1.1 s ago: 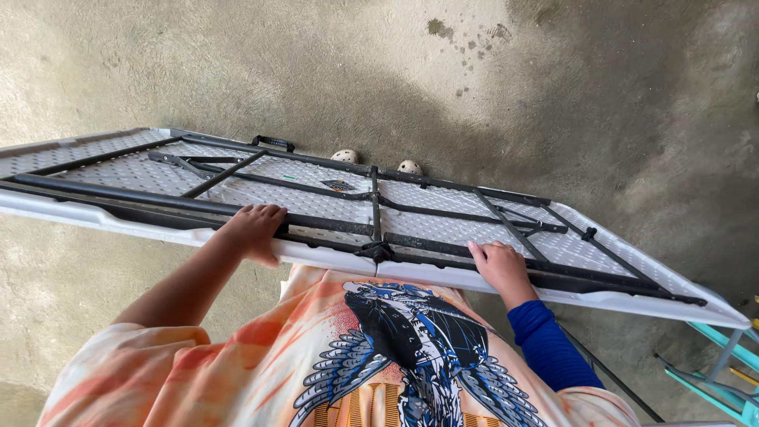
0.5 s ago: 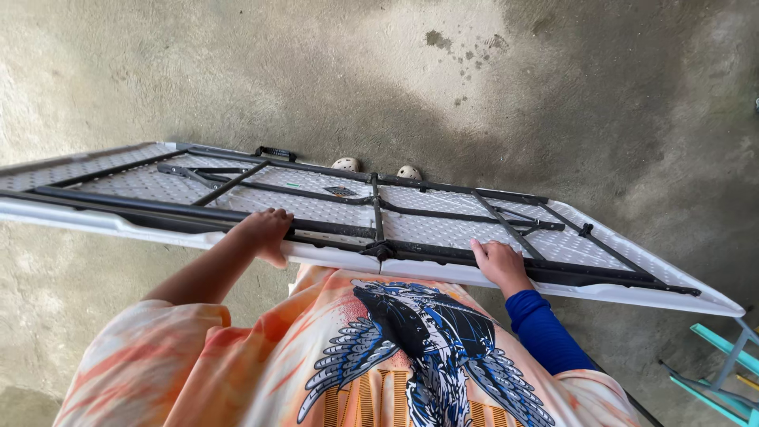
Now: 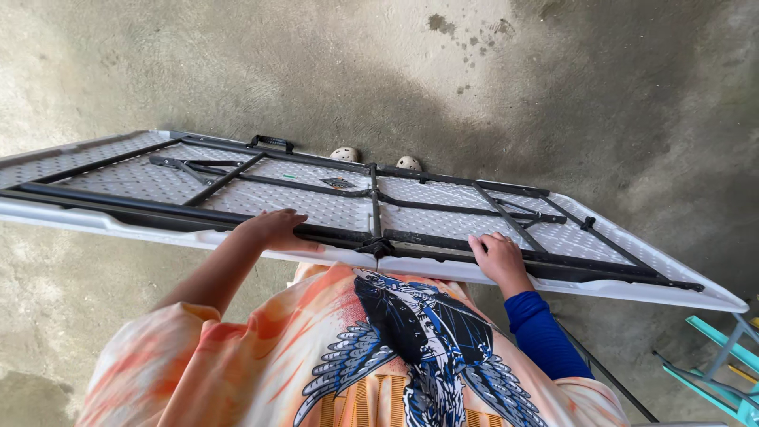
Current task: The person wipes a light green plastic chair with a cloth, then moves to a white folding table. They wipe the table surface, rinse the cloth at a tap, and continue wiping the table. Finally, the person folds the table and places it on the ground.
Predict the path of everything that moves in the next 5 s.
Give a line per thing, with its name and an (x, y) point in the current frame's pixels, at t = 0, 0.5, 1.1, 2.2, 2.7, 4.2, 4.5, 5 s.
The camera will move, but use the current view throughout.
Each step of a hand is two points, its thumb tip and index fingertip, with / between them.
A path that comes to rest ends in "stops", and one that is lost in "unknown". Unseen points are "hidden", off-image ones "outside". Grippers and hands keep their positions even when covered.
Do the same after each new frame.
white folding table: (375, 216) (377, 215) (376, 209) (441, 113) (424, 82) (430, 119) (425, 122) (420, 128)
left hand: (321, 252)/(304, 213) (177, 213)/(113, 236) (181, 202)/(185, 203) (363, 130)/(341, 115) (439, 142)/(409, 134) (322, 14)/outside (300, 38)/(340, 2) (286, 64)/(322, 11)
right hand: (472, 238)/(479, 245) (597, 264)/(638, 285) (572, 263)/(570, 255) (543, 11)/outside (476, 63)/(481, 46) (447, 171)/(482, 125) (446, 173)/(473, 139) (504, 202)/(530, 198)

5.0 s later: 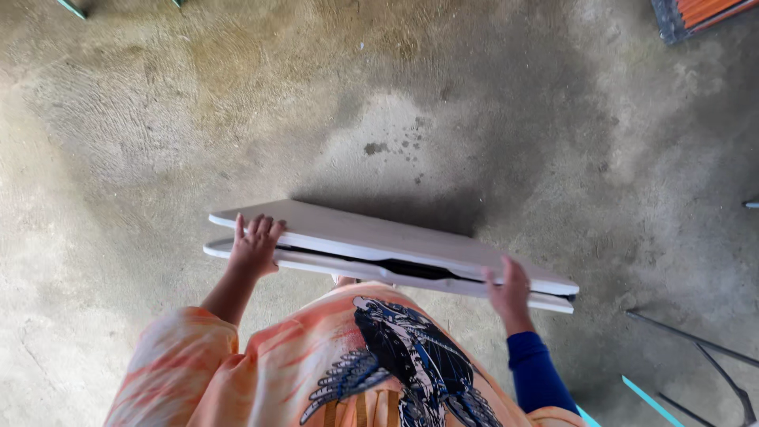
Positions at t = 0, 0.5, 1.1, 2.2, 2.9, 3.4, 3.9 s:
white folding table: (385, 251) (394, 249) (388, 250) (336, 253) (24, 315) (78, 252) (19, 219)
left hand: (273, 264)/(280, 219) (249, 215)/(236, 220) (237, 211)/(205, 242) (168, 217)/(117, 226) (80, 332)/(0, 234) outside outside
right hand: (483, 266)/(502, 251) (575, 273)/(568, 289) (561, 267)/(555, 280) (563, 258)/(559, 264) (160, 275)/(188, 234) (267, 284)/(284, 214) (210, 233)/(195, 181)

